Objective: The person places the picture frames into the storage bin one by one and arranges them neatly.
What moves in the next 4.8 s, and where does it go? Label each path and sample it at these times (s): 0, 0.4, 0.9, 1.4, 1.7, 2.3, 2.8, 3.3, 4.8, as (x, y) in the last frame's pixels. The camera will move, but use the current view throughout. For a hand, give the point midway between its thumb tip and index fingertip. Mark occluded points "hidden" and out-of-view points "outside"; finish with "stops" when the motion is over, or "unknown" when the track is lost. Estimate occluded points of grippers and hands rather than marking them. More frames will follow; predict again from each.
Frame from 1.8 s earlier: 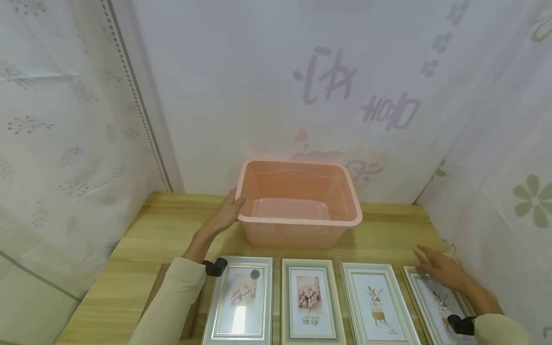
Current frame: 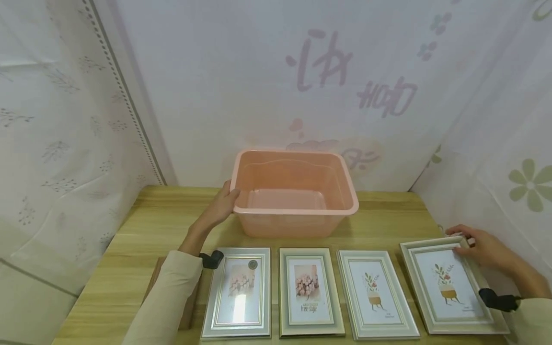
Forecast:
cream picture frame with plant print: (448, 286) (447, 266) (438, 225) (426, 195) (423, 176) (398, 147) (379, 144) (348, 163) (327, 183)
right hand: (447, 245) (452, 225) (455, 193) (451, 170) (450, 154) (432, 122) (411, 122) (372, 141) (330, 173)

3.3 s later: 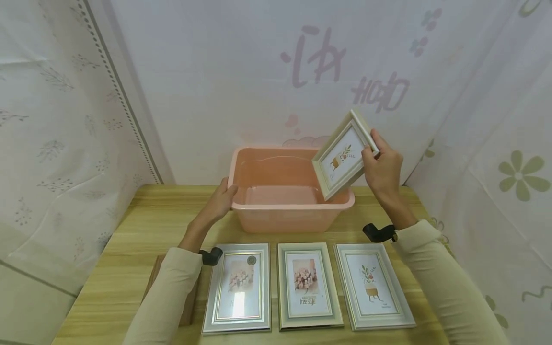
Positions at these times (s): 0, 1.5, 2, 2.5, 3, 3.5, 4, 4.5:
cream picture frame with plant print: (343, 157) (321, 177) (323, 174) (336, 178) stops
right hand: (367, 135) (326, 168) (332, 166) (357, 175) (359, 226) (360, 250) (363, 248) (372, 239)

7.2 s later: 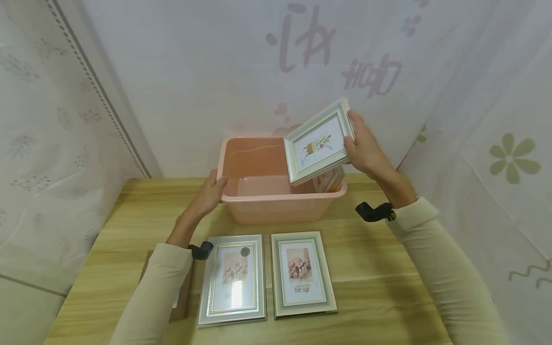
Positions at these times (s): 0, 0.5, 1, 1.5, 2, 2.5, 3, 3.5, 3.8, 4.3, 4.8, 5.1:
white picture frame with plant print: (320, 143) (310, 157) (303, 164) stops
right hand: (343, 121) (323, 136) (312, 150) (303, 159) (305, 156) (313, 159) (311, 157) (311, 173) (303, 195) (296, 229) (295, 240) (293, 240)

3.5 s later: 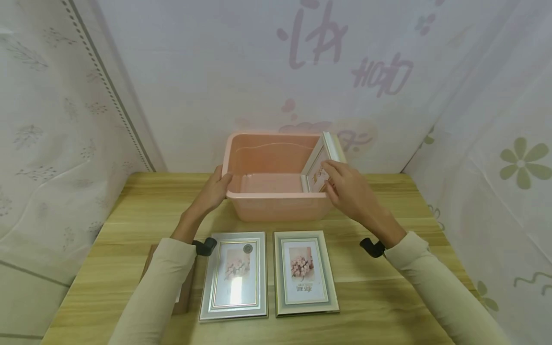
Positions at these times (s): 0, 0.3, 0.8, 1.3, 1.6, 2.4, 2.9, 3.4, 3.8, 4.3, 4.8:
gold-green picture frame with rose print: (304, 272) (304, 272) (304, 272) (304, 272) (305, 271) (307, 272) (310, 273) (311, 274) (310, 273) (315, 248) (317, 214)
right hand: (318, 172) (310, 194) (302, 228) (299, 239) (298, 239) (303, 236) (303, 237) (303, 237) (301, 235) (310, 209) (319, 174)

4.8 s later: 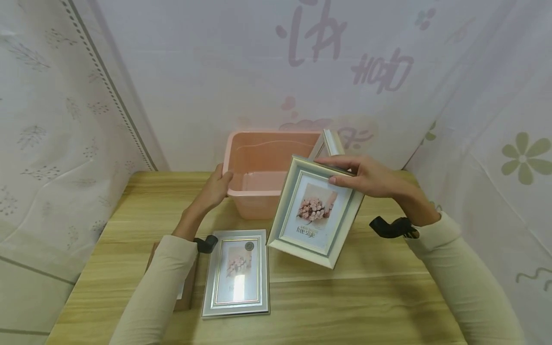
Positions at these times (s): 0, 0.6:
gold-green picture frame with rose print: (317, 211) (317, 179)
right hand: (319, 172) (325, 139)

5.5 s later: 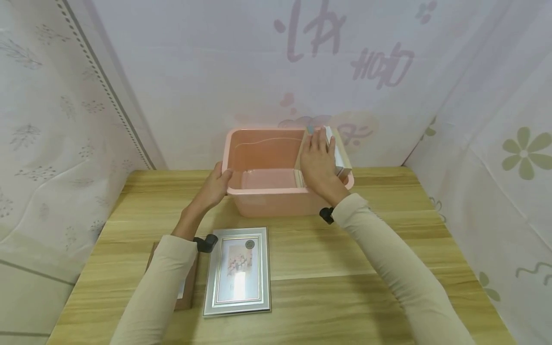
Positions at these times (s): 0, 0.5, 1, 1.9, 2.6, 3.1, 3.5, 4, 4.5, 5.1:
silver picture frame with round sticker: (238, 271) (238, 271) (238, 271) (238, 271) (238, 271) (241, 273) (252, 272) (268, 260) (293, 222) (311, 149)
right hand: (303, 147) (310, 146) (304, 148) (253, 228) (242, 237) (247, 239) (255, 238) (270, 230) (293, 185) (325, 112)

